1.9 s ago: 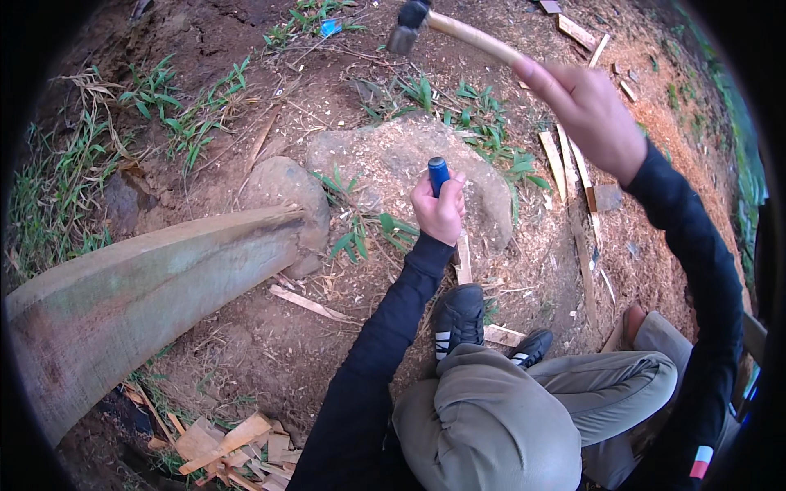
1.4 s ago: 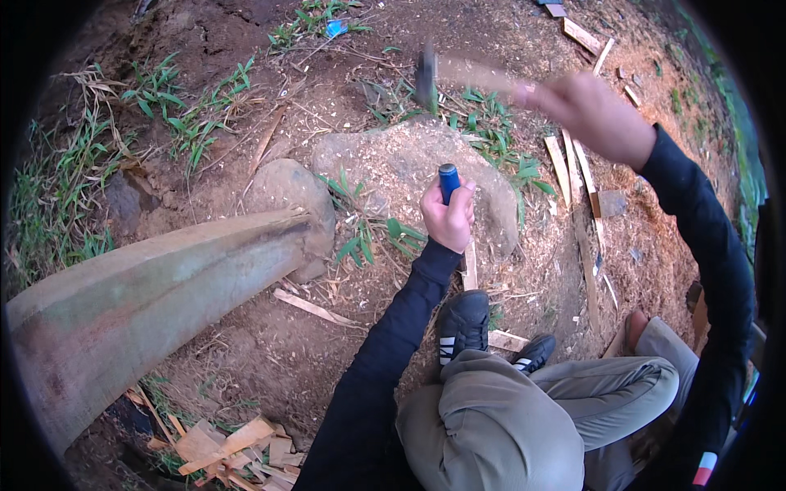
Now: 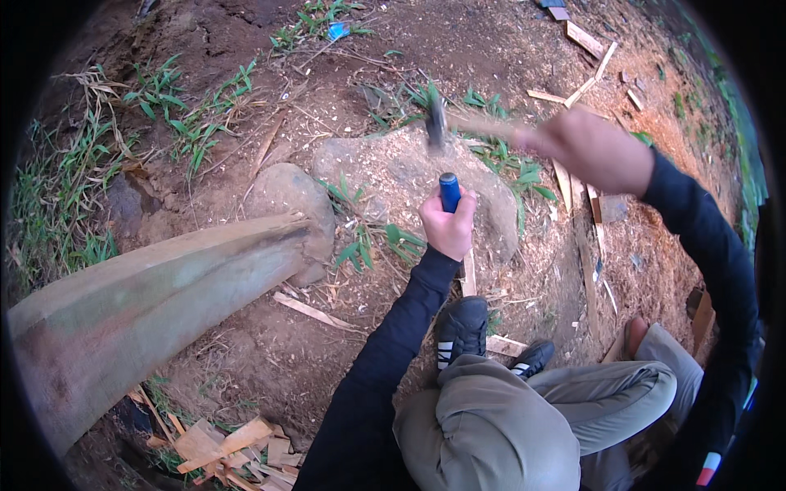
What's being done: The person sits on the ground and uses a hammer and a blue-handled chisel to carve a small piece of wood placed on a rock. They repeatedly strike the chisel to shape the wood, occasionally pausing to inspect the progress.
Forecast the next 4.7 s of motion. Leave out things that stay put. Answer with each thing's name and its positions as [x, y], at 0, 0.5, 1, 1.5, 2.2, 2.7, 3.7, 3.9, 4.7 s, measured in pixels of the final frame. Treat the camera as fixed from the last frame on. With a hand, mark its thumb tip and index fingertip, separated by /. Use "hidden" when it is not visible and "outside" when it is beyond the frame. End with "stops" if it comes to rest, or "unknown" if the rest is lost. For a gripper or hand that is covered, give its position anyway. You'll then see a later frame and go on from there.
wooden-handled ball-peen hammer: [491, 128] [535, 22] [518, 81] [513, 165] [504, 157] [535, 103] [477, 201] [475, 212] [528, 212]
blue-handled chisel: [451, 198] [463, 196] [462, 197] [458, 198] [460, 200] [460, 196] [428, 348] [378, 329] [472, 241]
small notched wood block: [468, 271] [468, 271] [468, 271] [468, 271] [468, 271] [468, 271] [476, 271] [471, 264] [500, 266]
left hand: [470, 192]/[462, 196] [481, 193]/[476, 198] [478, 194]/[471, 198] [476, 193]/[473, 200] [478, 196]/[473, 201] [477, 196]/[472, 201] [460, 321]/[449, 333] [412, 296]/[401, 319] [489, 250]/[472, 237]
right hand: [537, 137]/[525, 123] [561, 80]/[568, 86] [557, 105]/[585, 122] [539, 184]/[561, 176] [535, 169]/[567, 177] [546, 145]/[570, 175] [463, 249]/[489, 249] [452, 257]/[484, 259] [488, 248]/[510, 251]

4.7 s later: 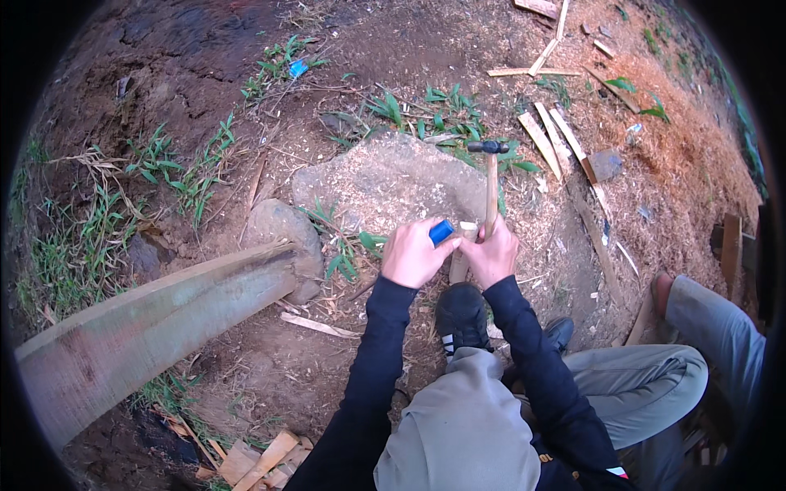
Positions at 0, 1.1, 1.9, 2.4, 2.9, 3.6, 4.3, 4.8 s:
wooden-handled ball-peen hammer: [493, 190] [635, 135] [648, 159] [640, 159] [616, 173] [605, 166] [600, 186] [471, 193]
blue-handled chisel: [438, 233] [389, 232] [417, 188] [456, 234] [438, 226] [435, 233] [399, 230] [357, 238]
small notched wood block: [463, 249] [516, 183] [532, 122] [517, 113] [488, 144] [480, 144] [477, 167] [444, 211]
left hand: [457, 238]/[439, 229] [455, 195]/[390, 146] [493, 147]/[406, 86] [497, 165]/[481, 129] [472, 167]/[456, 156] [471, 183]/[455, 152] [437, 188]/[415, 178] [324, 230]/[342, 211]
right hand: [461, 236]/[485, 233] [542, 224]/[593, 203] [531, 210]/[589, 204] [511, 209]/[569, 203] [488, 221]/[541, 219] [493, 213]/[541, 214] [492, 219]/[531, 232] [448, 230]/[465, 228]

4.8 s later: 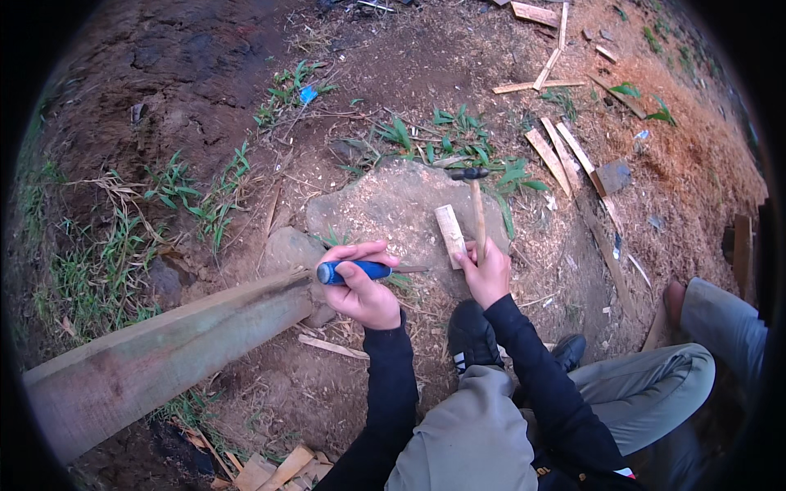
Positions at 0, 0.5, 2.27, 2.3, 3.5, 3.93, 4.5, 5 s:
wooden-handled ball-peen hammer: [479, 217] [466, 212] [462, 212] [462, 211] [454, 226] [453, 239] [506, 256] [524, 255]
blue-handled chisel: [366, 270] [373, 256] [381, 255] [381, 255] [373, 314] [381, 327] [414, 353] [415, 361]
small notched wood block: [452, 237] [442, 237] [441, 236] [441, 236] [453, 272] [455, 275] stops
left hand: [334, 264]/[352, 244] [347, 226]/[360, 248] [383, 228]/[390, 247] [380, 226]/[390, 247] [367, 288]/[391, 302] [384, 303]/[401, 317] [439, 343]/[433, 341] [439, 355]/[435, 349]
right hand: [457, 254]/[474, 251] [445, 255]/[461, 245] [444, 256]/[461, 245] [444, 256]/[461, 245] [451, 287]/[471, 265] [453, 296]/[471, 275] [488, 299]/[506, 295] [503, 294]/[519, 300]

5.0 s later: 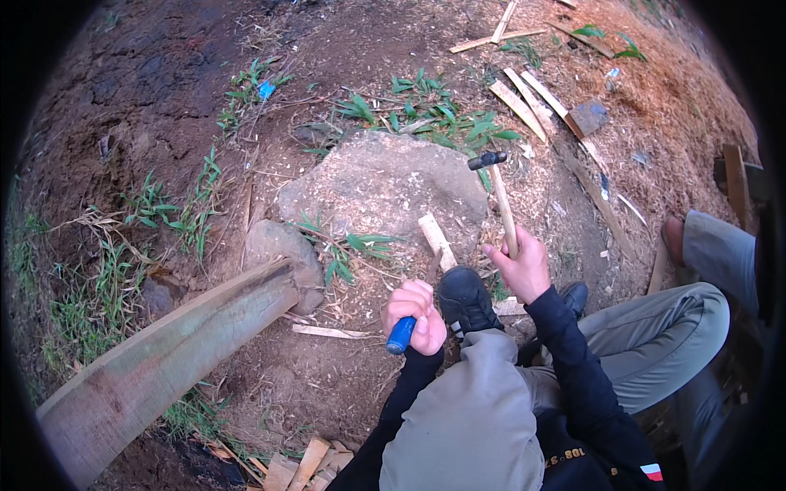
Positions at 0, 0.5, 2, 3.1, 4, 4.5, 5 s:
wooden-handled ball-peen hammer: [504, 205] [501, 208] [553, 365] [534, 338] [576, 348] [561, 351] [561, 350]
blue-handled chisel: [403, 330] [422, 332] [460, 319] [460, 319] [503, 273] [372, 307] [387, 299]
left hand: [426, 320]/[422, 315] [446, 307]/[439, 309] [474, 282]/[464, 302] [470, 283]/[460, 302] [517, 252]/[501, 266] [381, 296]/[378, 284] [394, 299]/[387, 283]
right hand: [489, 248]/[507, 252] [492, 246]/[508, 255] [571, 363]/[603, 330] [566, 349]/[602, 321] [589, 351]/[622, 316] [582, 354]/[614, 318] [582, 355]/[613, 320]

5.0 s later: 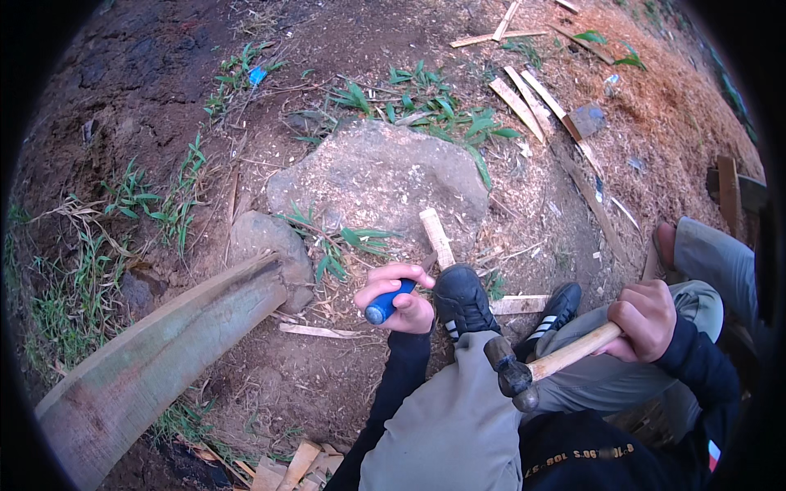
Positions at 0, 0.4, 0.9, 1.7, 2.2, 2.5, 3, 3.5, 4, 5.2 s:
wooden-handled ball-peen hammer: [570, 352] [564, 353] [551, 355] [485, 360] [480, 350] [475, 371] [482, 359] [454, 347] [451, 231] [520, 257]
blue-handled chisel: [392, 300] [376, 307] [400, 323] [415, 322] [417, 318] [413, 317] [419, 316] [397, 310] [374, 279] [386, 298]
left hand: [401, 300]/[390, 282] [380, 288]/[393, 291] [413, 308]/[414, 306] [434, 288]/[431, 305] [434, 284]/[430, 300] [435, 283]/[430, 299] [443, 284]/[435, 298] [428, 282]/[419, 296] [399, 262]/[396, 277] [376, 285]/[383, 301]
right hand: [590, 357]/[621, 323] [586, 357]/[616, 321] [580, 355]/[609, 325] [527, 373]/[567, 341] [525, 369]/[569, 342] [523, 377]/[567, 345] [522, 378]/[564, 348] [496, 368]/[541, 338] [513, 276]/[549, 266] [566, 282]/[589, 270]

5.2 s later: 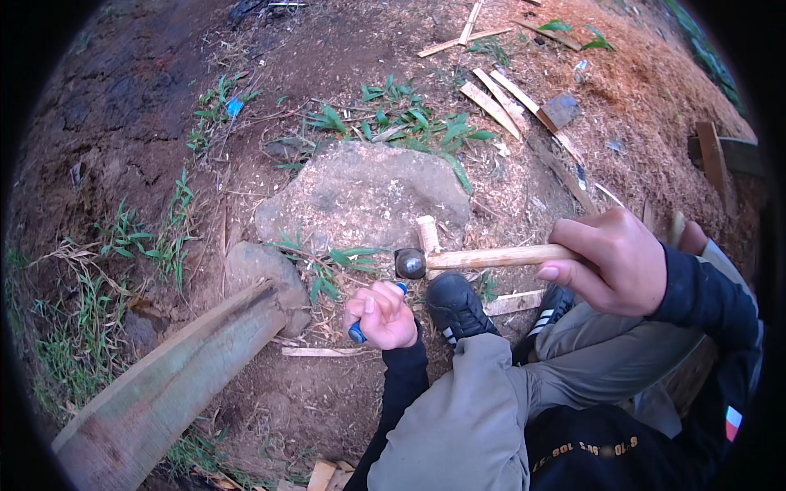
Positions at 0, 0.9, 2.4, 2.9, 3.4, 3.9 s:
wooden-handled ball-peen hammer: [497, 258] [390, 314] [370, 223] [414, 184] [467, 194] [387, 215]
blue-handled chisel: [377, 313] [373, 305] [364, 313] [376, 345] [395, 361] [407, 358]
small notched wood block: [430, 242] [430, 242] [430, 270] [428, 256] stops
left hand: [366, 302]/[376, 316] [384, 274]/[386, 294] [370, 280]/[375, 303] [377, 322]/[388, 336] [413, 347]/[412, 347] [426, 344]/[423, 345]
right hand: [545, 276]/[570, 261] [430, 339]/[464, 294] [409, 245]/[408, 236] [439, 223]/[463, 215] [491, 227]/[513, 225] [405, 251]/[427, 240]

